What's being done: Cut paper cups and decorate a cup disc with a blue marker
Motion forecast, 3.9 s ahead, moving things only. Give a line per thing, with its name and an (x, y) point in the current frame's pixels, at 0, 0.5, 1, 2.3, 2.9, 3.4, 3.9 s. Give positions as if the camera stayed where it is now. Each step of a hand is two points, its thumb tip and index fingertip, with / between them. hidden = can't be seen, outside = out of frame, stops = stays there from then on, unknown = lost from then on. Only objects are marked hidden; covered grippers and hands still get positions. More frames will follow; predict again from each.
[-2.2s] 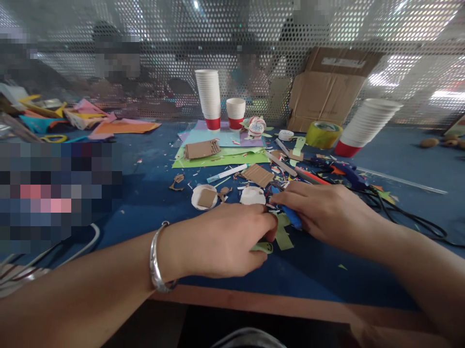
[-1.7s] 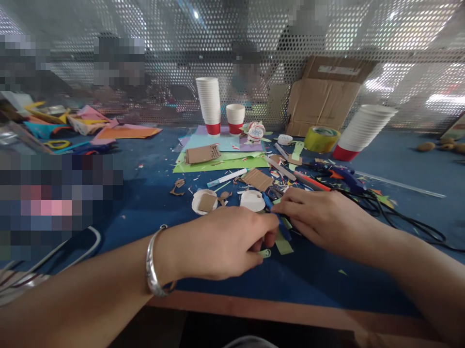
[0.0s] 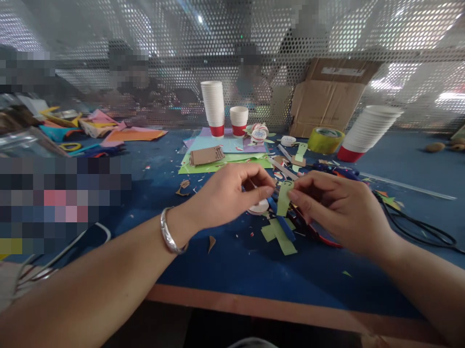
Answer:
narrow green paper strip with a drawing: (284, 198) (295, 186) (294, 186) (287, 198) stops
small brown cardboard square: (211, 203) (211, 203) (217, 198) (258, 166) (262, 176) stops
blue hot glue gun: (343, 173) (343, 173) (343, 173) (343, 173) (343, 173) (369, 161) (424, 105)
left hand: (275, 189)/(270, 190) (216, 201)/(214, 197) (218, 201)/(218, 199) (266, 173)/(261, 178) (265, 175)/(260, 185) (265, 176)/(263, 183) (268, 179)/(267, 181)
right hand: (288, 194)/(291, 199) (301, 181)/(305, 187) (299, 185)/(303, 189) (295, 184)/(299, 194) (339, 164)/(347, 169) (353, 167)/(358, 177) (396, 133)/(398, 145)

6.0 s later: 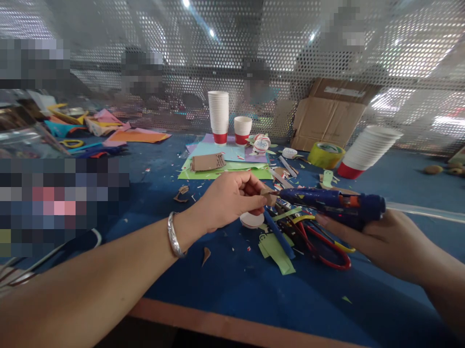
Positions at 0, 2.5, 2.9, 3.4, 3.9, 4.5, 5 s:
narrow green paper strip with a drawing: (287, 214) (287, 214) (287, 214) hidden hidden (277, 215) (282, 205)
small brown cardboard square: (267, 198) (276, 193) (277, 195) (272, 190) (271, 191) (272, 199) (277, 207)
left hand: (279, 202)/(266, 196) (275, 198)/(268, 195) (275, 199)/(268, 195) (272, 191)/(266, 190) (270, 192)/(266, 190) (273, 199)/(266, 199) (278, 211)/(277, 209)

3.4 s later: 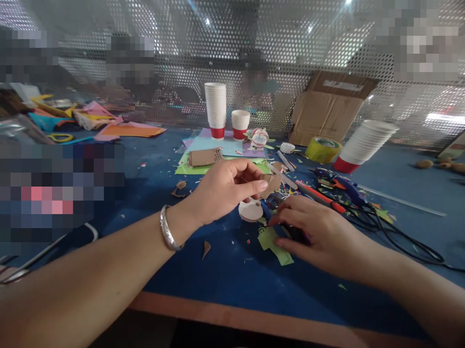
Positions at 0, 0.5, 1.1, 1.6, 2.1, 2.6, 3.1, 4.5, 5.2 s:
narrow green paper strip with a drawing: hidden hidden (276, 208) (281, 199) (282, 199) (282, 199) (284, 195) (283, 196) (283, 199)
small brown cardboard square: (271, 184) (270, 185) (271, 193) (275, 201) (277, 204) (281, 209) (278, 205) hidden (281, 210)
left hand: (271, 185)/(265, 184) (269, 186)/(264, 184) (272, 193)/(265, 192) (277, 204)/(275, 203) (277, 209)/(276, 207) (276, 209)/(276, 207) (278, 207)/(272, 205) (282, 214)/(273, 206) (284, 213)/(273, 207)
right hand: (280, 238)/(272, 228) (269, 234)/(265, 231) (291, 196)/(290, 198) (295, 189)/(297, 188) (295, 189)/(295, 188) (294, 189)/(295, 186) (278, 205)/(281, 182) (280, 204)/(279, 186) (280, 200)/(282, 203)

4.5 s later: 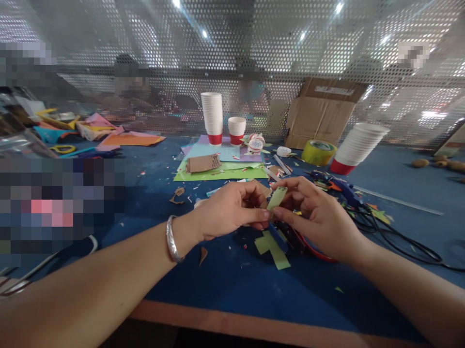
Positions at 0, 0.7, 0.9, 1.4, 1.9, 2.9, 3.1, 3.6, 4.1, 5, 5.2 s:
narrow green paper strip with a drawing: (276, 200) (277, 203) (272, 197) (263, 182) (274, 188) (268, 182) (257, 175) (252, 190) (250, 209) (247, 222) (247, 222)
small brown cardboard square: hidden (275, 214) (273, 209) (267, 193) (275, 207) (272, 200) (252, 191) (246, 207) (243, 225) (239, 239) (239, 239)
wide green paper piece: (277, 252) (277, 252) (277, 252) (277, 252) (277, 252) (277, 252) (277, 252) (277, 252) (277, 252) (262, 196) (257, 188)
left hand: (276, 218)/(268, 211) (278, 216)/(267, 212) (276, 212)/(265, 208) (268, 195)/(258, 193) (283, 204)/(266, 198) (274, 199)/(275, 200) (258, 188)/(254, 190) (253, 198)/(242, 198) (254, 218)/(240, 215) (267, 204)/(265, 194) (258, 195)/(259, 186)
right hand: (274, 208)/(273, 190) (274, 204)/(276, 207) (275, 204)/(275, 208) (286, 195)/(289, 204) (281, 204)/(281, 208) (279, 213)/(277, 213) (277, 226)/(277, 230) (281, 266)/(288, 268) (284, 262)/(286, 267) (291, 220)/(292, 222) (291, 220)/(293, 221)

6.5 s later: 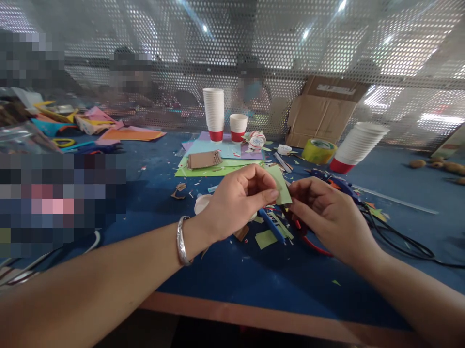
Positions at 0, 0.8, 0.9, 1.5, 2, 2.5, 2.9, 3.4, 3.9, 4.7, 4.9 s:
wide green paper piece: (278, 185) (271, 172) (265, 169) (266, 177) (269, 179) (272, 183) (274, 189) (275, 192) (280, 197) (285, 201) (286, 204)
scissors with red and yellow handles: (302, 222) (305, 198) (301, 200) (298, 203) (299, 205) (299, 205) (299, 205) (299, 205) (299, 204) (301, 207) (302, 209)
left hand: (285, 194)/(274, 189) (278, 181)/(259, 170) (271, 176)/(250, 159) (279, 182)/(256, 167) (279, 184)/(257, 169) (286, 191)/(264, 177) (288, 195)/(266, 181) (290, 201)/(272, 191) (280, 188)/(281, 196) (286, 194)/(286, 206) (289, 197)/(289, 205)
right hand: (288, 198)/(288, 195) (299, 180)/(300, 206) (299, 182)/(297, 207) (294, 187)/(291, 206) (294, 189)/(293, 210) (292, 193)/(297, 213) (291, 194)/(299, 214) (291, 196)/(296, 215) stops

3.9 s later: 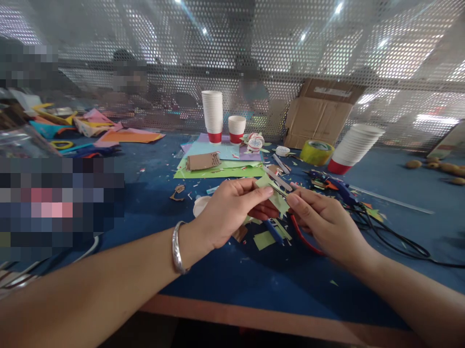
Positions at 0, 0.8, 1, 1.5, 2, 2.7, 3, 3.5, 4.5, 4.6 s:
wide green paper piece: (277, 198) (282, 203) (283, 206) (258, 179) (262, 178) (265, 186) (262, 183) (256, 183) stops
left hand: (277, 189)/(279, 197) (283, 195)/(284, 207) (286, 198)/(287, 207) (264, 175)/(261, 181) (269, 179)/(269, 179) (274, 188)/(271, 187) (272, 183)/(269, 185) (266, 185)/(261, 185) (264, 190)/(260, 192) (264, 191)/(259, 192)
right hand: (288, 197)/(295, 216) (288, 197)/(294, 217) (288, 197)/(294, 218) (293, 196)/(301, 217) (292, 195)/(301, 215) (294, 193)/(304, 215) (296, 192)/(305, 213) (288, 199)/(296, 218) (284, 207)/(292, 225) (284, 207)/(293, 225)

